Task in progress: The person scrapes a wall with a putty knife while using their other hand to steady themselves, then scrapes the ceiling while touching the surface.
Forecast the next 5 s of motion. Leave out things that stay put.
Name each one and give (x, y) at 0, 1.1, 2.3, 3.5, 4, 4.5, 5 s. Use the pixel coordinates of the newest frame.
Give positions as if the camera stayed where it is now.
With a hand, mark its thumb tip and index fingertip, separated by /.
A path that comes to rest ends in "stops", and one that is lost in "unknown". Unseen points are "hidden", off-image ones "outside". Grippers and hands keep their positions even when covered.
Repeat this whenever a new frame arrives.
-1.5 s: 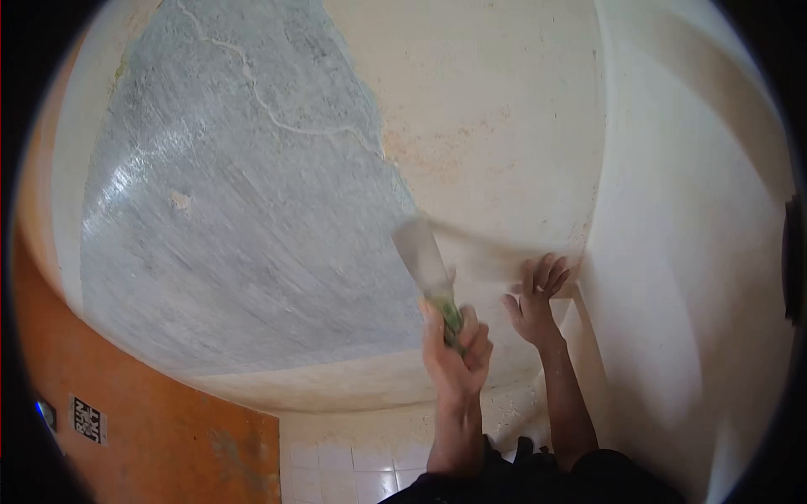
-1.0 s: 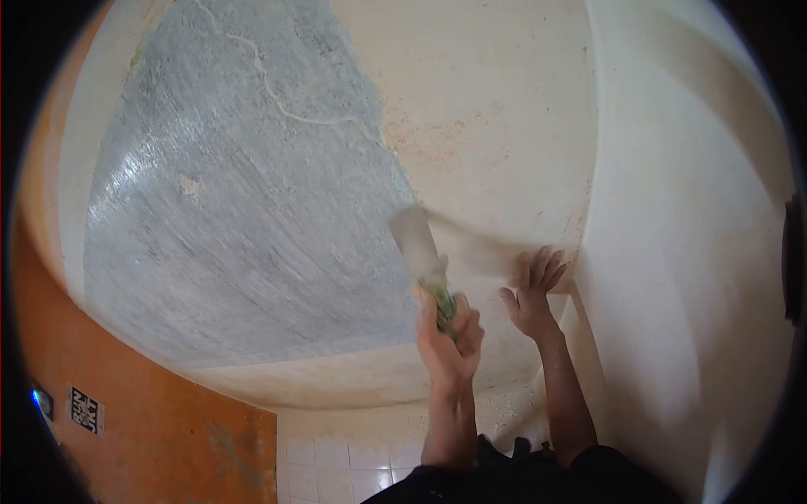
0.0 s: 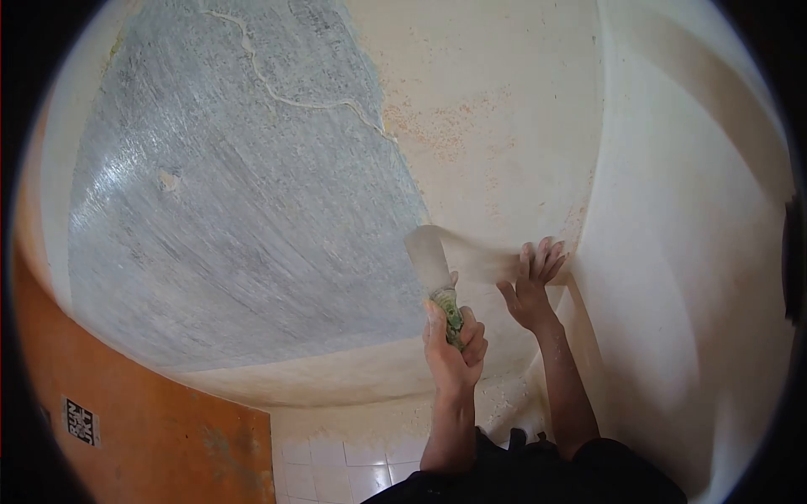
putty knife with green handle: (440, 287) (432, 269) (445, 291) (444, 305) (448, 303) (446, 300) (444, 298)
left hand: (423, 302)/(450, 275) (413, 288)/(445, 259) (429, 307)/(453, 282) (425, 313)/(460, 297) (428, 312)/(469, 312) (425, 310)/(462, 324) (424, 305)/(461, 319)

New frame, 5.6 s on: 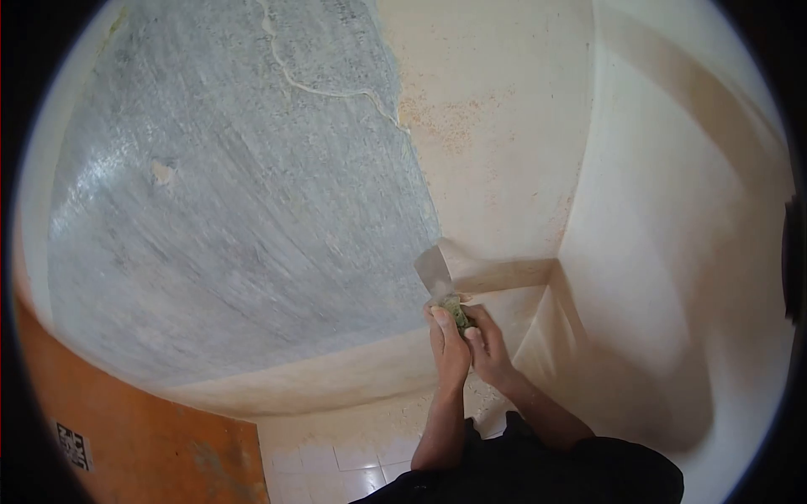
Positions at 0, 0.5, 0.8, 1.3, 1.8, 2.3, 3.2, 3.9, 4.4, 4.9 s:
putty knife with green handle: (444, 292) (455, 299) (454, 293) (452, 279) (452, 290) (454, 294) (454, 297) (451, 287) (450, 281) (436, 240)
left hand: (434, 303)/(458, 298) (325, 327)/(332, 316) (296, 319)/(302, 316) (306, 315)/(306, 316) stops
right hand: (464, 329)/(457, 310) (456, 321)/(466, 297) (454, 315)/(460, 288) (452, 303)/(459, 278) (451, 311)/(455, 287) (453, 311)/(458, 287) (453, 316)/(459, 293) (453, 311)/(460, 286) (451, 301)/(458, 275) (440, 276)/(450, 241)

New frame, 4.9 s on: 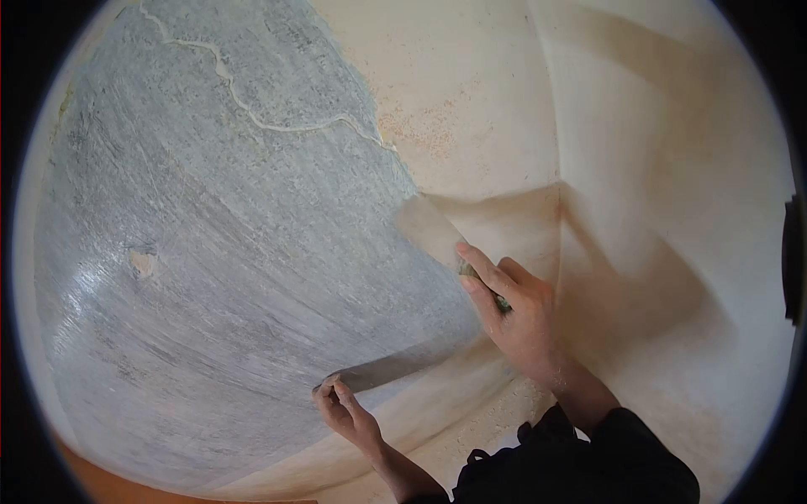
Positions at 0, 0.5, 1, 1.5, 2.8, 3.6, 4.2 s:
putty knife with green handle: (454, 252) (448, 249) (436, 246) (429, 238) (456, 295) (450, 270) (445, 257)
left hand: (338, 385)/(341, 381) (336, 385)/(340, 381) (332, 388)/(336, 382) (333, 392)/(334, 381) (317, 367)/(315, 355) (319, 363)/(319, 356) (320, 362)/(321, 354)
right hand: (469, 288)/(469, 248) (456, 283)/(454, 240) (441, 275)/(439, 229) (444, 273)/(442, 225) (464, 320)/(464, 283) (463, 301)/(460, 266) (455, 291)/(458, 249)

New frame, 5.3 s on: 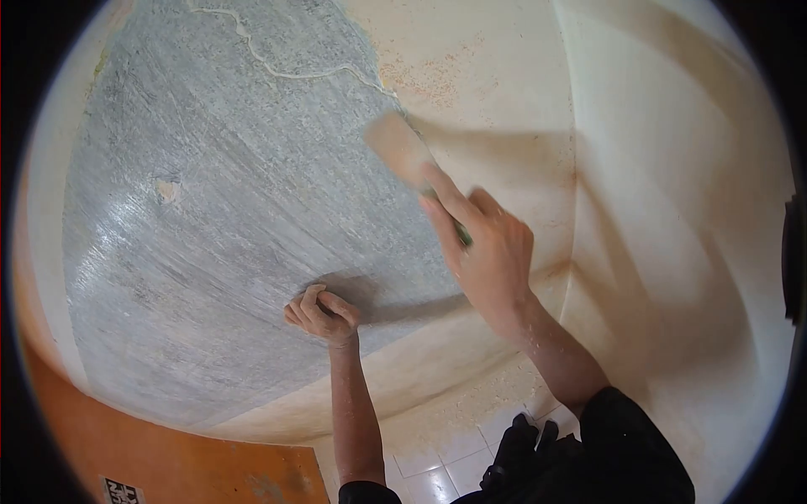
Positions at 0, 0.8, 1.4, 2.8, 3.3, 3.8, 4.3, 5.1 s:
putty knife with green handle: (420, 176) (452, 227) (452, 223) (424, 163) (412, 146) (300, 2) outside (353, 72)
right hand: (434, 208)/(431, 165) (457, 253)/(458, 217) (458, 247)/(459, 214) (432, 191)/(434, 154) (427, 179)/(423, 139) (309, 25)/(321, 9) (276, 2)/outside (370, 102)/(367, 62)

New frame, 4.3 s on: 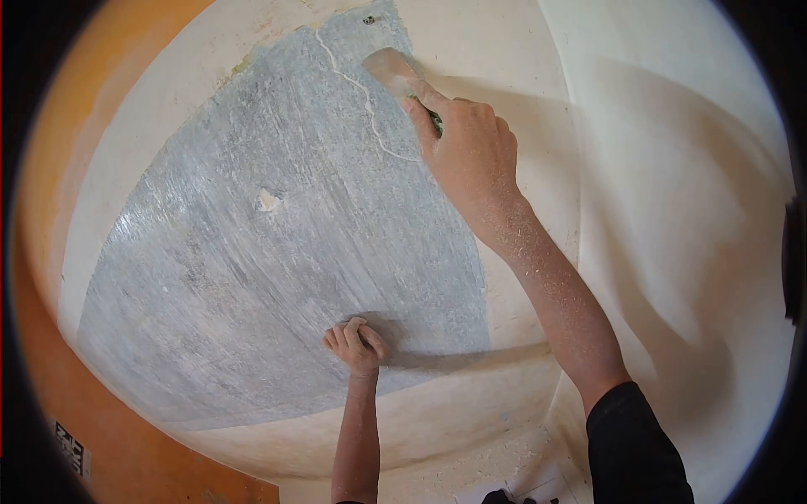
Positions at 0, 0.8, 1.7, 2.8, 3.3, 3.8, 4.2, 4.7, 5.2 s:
putty knife with green handle: (410, 91) (442, 167) (489, 332) (500, 320) (498, 330) (480, 293) (493, 335) (485, 311) (487, 313)
right hand: (412, 105)/(421, 92) (450, 190)/(451, 162) (489, 348)/(495, 326) (496, 338)/(502, 316) (496, 350)/(501, 329) (480, 319)/(486, 294) (494, 353)/(498, 332) (485, 333)/(491, 307) (487, 335)/(492, 310)

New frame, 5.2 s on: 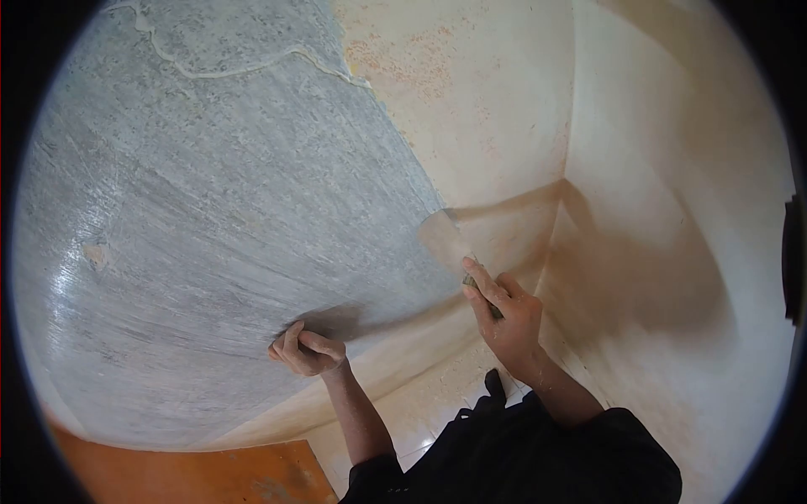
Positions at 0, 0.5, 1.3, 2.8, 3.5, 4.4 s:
putty knife with green handle: (460, 262) (465, 262) (461, 257) (451, 244) (461, 271) (461, 275)
left hand: (300, 333)/(298, 323) (312, 340)/(263, 353) (314, 339)/(265, 352) (318, 331)/(265, 353) unknown
right hand: (467, 291)/(469, 259) (467, 286)/(470, 254) (465, 286)/(467, 253) (461, 278)/(462, 240) (465, 290)/(463, 258) (459, 294)/(460, 264)

